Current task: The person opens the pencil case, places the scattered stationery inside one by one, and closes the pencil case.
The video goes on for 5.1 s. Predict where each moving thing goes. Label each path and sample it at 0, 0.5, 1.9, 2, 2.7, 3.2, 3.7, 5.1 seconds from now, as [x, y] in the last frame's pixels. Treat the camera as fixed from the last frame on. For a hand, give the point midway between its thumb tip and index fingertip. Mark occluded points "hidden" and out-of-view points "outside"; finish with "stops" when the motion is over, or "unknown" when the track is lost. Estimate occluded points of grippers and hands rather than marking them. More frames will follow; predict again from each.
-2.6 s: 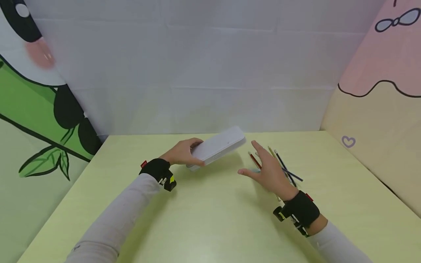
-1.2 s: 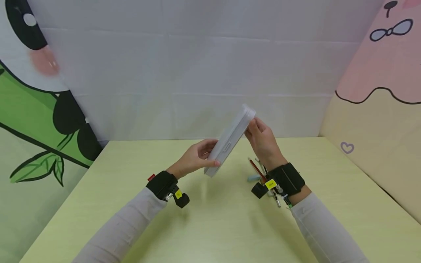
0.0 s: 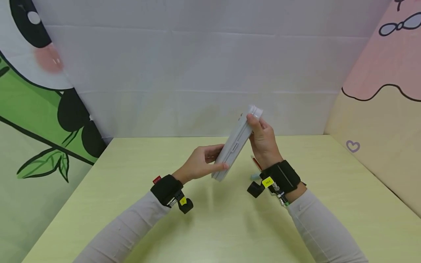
white plastic pencil case: [237, 143] [238, 144] [233, 150] [233, 151] [230, 152] [227, 152] [224, 155] [222, 159]
left hand: [222, 155] [222, 156] [210, 160] [210, 161] [204, 163] [191, 159] unknown
right hand: [238, 114] [240, 117] [249, 121] [250, 121] [250, 124] [253, 126] [255, 129] [255, 132]

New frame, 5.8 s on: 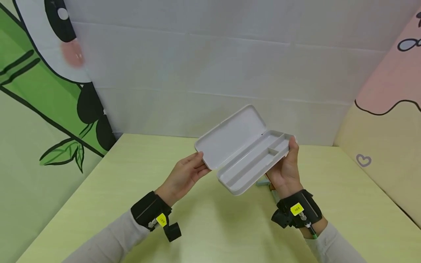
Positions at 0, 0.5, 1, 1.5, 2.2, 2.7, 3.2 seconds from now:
white plastic pencil case: [243, 151] [236, 148] [226, 150] [226, 154] [226, 162] [226, 166] [227, 167]
left hand: [200, 152] [192, 146] [184, 141] [187, 141] [193, 144] [194, 148] [194, 150]
right hand: [275, 134] [274, 135] [248, 128] [245, 135] [247, 149] [246, 153] [246, 154]

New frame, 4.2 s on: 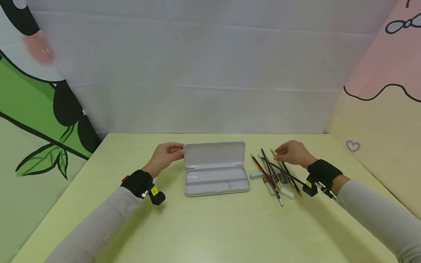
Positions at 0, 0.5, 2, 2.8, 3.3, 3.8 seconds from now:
dark blue pencil: [283, 171] [283, 171] [289, 154] [277, 132] [260, 131] [237, 140]
right hand: [267, 155] [271, 167] [279, 152] [268, 132] [250, 131] [230, 139]

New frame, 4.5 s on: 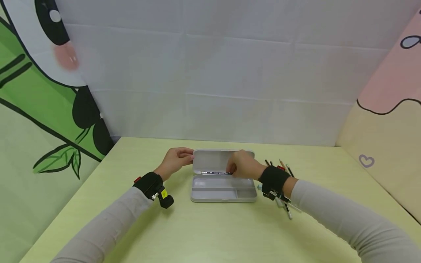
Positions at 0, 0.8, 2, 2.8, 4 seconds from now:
dark blue pencil: hidden [224, 175] [223, 184] stops
black striped pencil with silver end: [282, 195] [282, 195] [282, 195] [282, 195] [275, 183]

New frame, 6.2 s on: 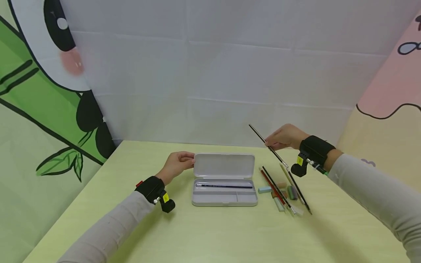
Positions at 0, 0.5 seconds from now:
black striped pencil with silver end: [270, 148] [255, 145]
right hand: [259, 143] [247, 144]

